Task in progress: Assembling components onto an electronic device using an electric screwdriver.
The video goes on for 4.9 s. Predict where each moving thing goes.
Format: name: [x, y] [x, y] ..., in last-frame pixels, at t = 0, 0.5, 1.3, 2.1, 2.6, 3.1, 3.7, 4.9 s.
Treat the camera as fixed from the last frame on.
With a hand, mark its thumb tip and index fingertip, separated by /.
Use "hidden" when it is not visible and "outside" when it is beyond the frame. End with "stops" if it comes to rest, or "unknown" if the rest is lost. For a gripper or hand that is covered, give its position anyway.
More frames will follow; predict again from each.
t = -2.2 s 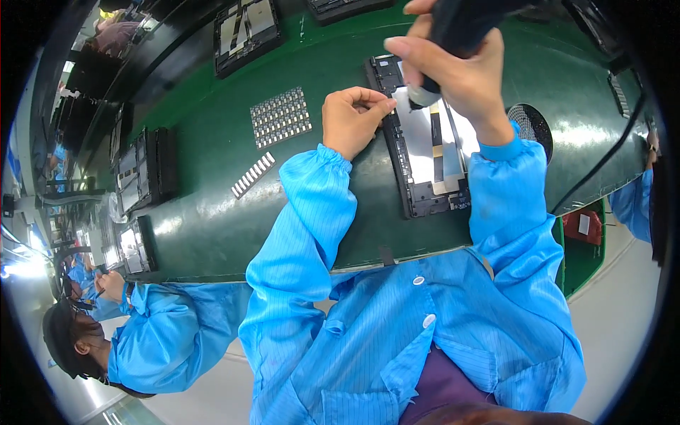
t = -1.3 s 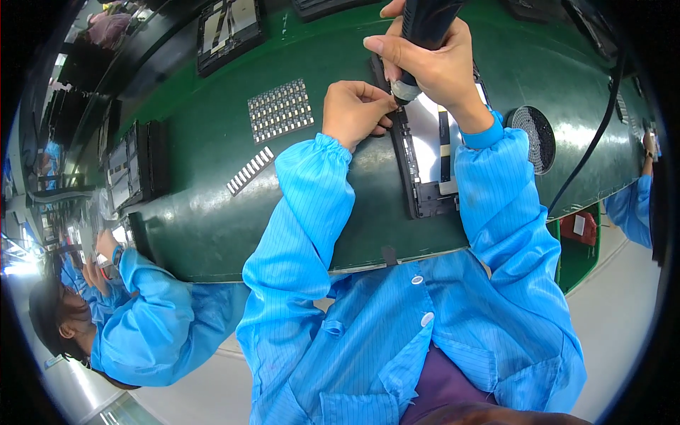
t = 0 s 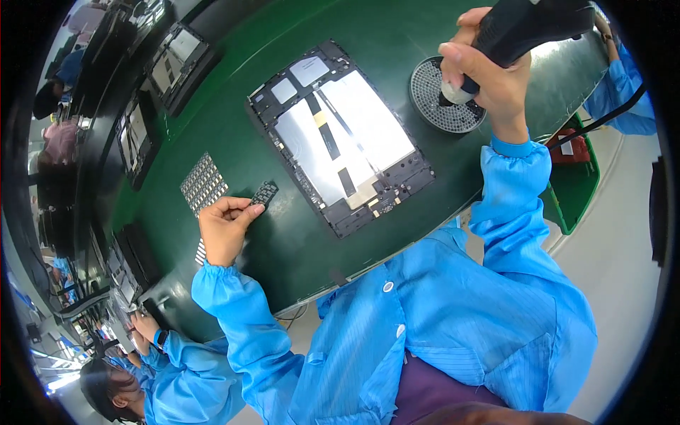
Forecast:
black electric screwdriver: [508, 37] [491, 43] [322, 24] [230, 81] [222, 96] [328, 15] [390, 56] [482, 13]
open tablet chassis: [340, 138] [340, 138] [340, 138] [340, 138] [340, 138] [353, 124] [199, 52] [192, 56]
open tablet chassis: [178, 64] [178, 64] [178, 64] [178, 64] [178, 64] [178, 64] [178, 64] [274, 123]
short clear strip of small metal parts: [263, 194] [242, 191] stops
left hand: [261, 209]/[252, 206] [270, 210]/[264, 216] [287, 196]/[283, 194] [238, 186]/[236, 180] [231, 198]/[231, 184] [404, 229]/[404, 208] [204, 97]/[200, 86] [244, 197]/[225, 179]
right hand: [504, 97]/[533, 61] [453, 83]/[477, 49] [270, 69]/[261, 28] [201, 118]/[207, 89] [199, 142]/[205, 113] [273, 29]/outside [337, 108]/[337, 70] [399, 40]/[417, 15]

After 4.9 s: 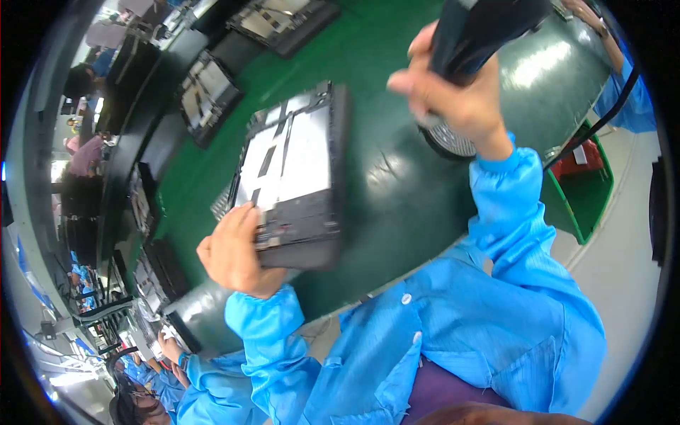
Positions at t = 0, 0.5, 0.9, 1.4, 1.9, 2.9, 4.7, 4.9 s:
black electric screwdriver: [470, 45] [494, 69] [487, 67] [494, 57] [419, 60] [266, 118] [488, 69] [488, 68]
open tablet chassis: [289, 170] [349, 165] [358, 155] [356, 162] stops
short clear strip of small metal parts: [262, 217] [262, 217] [262, 217] [262, 217] [262, 217] hidden [287, 219] [287, 219]
left hand: [267, 225]/[250, 210] [419, 237]/[398, 184] [430, 213]/[423, 185] [334, 214]/[330, 207] [306, 162]/[302, 161] [307, 158]/[308, 156] [284, 230]/[275, 226] [284, 233]/[275, 233]
right hand: [395, 83]/[410, 54] [450, 80]/[464, 51] [442, 80]/[456, 53] [443, 81]/[449, 53] [361, 105]/[357, 57] [234, 146]/[238, 119] [481, 120]/[511, 87] [440, 84]/[454, 49]

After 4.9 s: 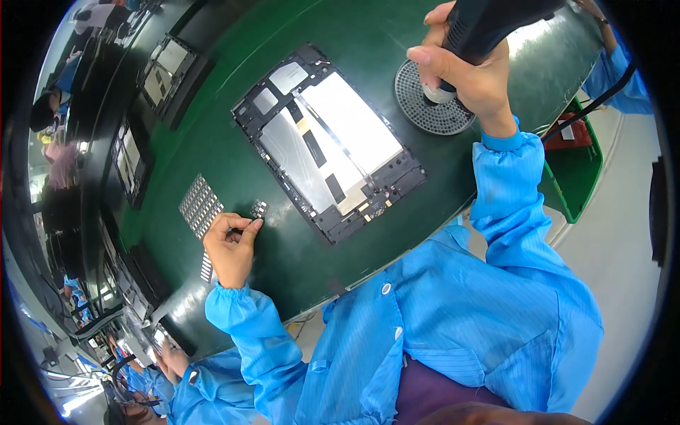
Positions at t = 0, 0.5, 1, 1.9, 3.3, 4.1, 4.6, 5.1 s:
black electric screwdriver: [475, 32] [459, 35] [225, 84] [186, 117] [379, 51] [330, 62] [438, 4] [488, 21]
open tablet chassis: [170, 74] [170, 74] [170, 74] [170, 74] [170, 74] [100, 158] [220, 188] [324, 134]
left hand: [257, 224]/[248, 226] [292, 221]/[286, 219] [299, 191]/[297, 184] [281, 190]/[289, 176] [201, 102]/[193, 92] [120, 194]/[112, 187] [272, 222]/[249, 204] [372, 220]/[358, 195]
right hand: [418, 51]/[434, 12] [407, 58]/[418, 26] [183, 126]/[182, 78] [182, 158]/[178, 127] [326, 114]/[325, 77] [307, 116]/[315, 89] [365, 45]/[367, 4] [417, 23]/outside

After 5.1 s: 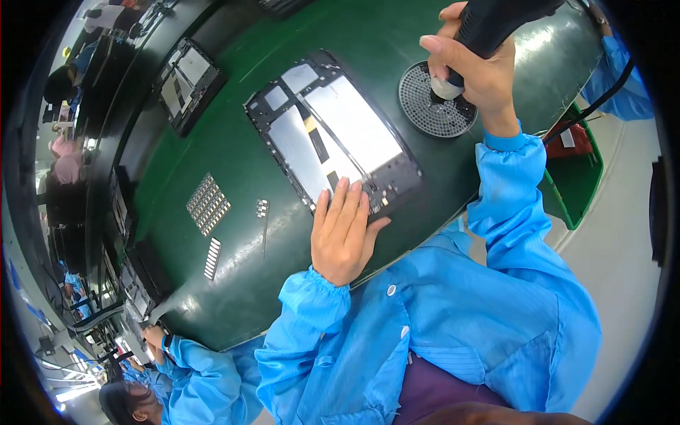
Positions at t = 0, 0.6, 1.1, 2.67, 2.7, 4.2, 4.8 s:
black electric screwdriver: [487, 30] [464, 34] [449, 24] [222, 104] [220, 106] [463, 36] [453, 35]
left hand: [377, 221]/[364, 195] [364, 216]/[371, 205] [294, 175]/[288, 171] [277, 140]/[280, 138] [274, 142]/[278, 139] [275, 216]/[260, 217] [275, 215]/[259, 215]
right hand: [421, 33]/[439, 10] [410, 43]/[420, 22] [399, 47]/[398, 3] [201, 138]/[203, 111] [200, 142]/[201, 115] [409, 63]/[415, 29] [399, 69]/[408, 43]

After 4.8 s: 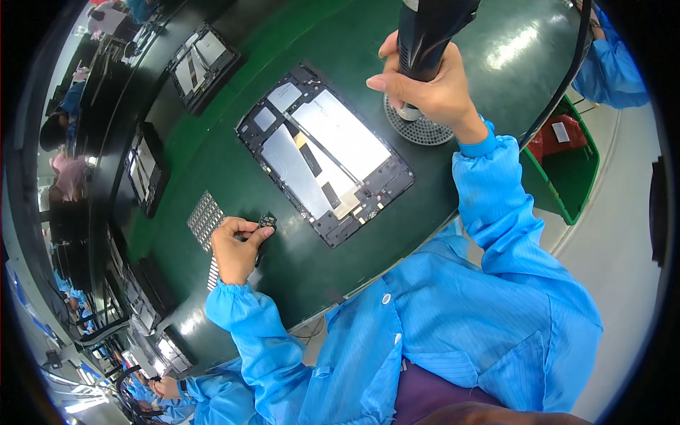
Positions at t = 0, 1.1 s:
black electric screwdriver: [425, 45] [204, 111]
left hand: [270, 230]/[255, 230] [252, 204]/[247, 201]
right hand: [373, 85]/[381, 57] [187, 144]/[188, 122]

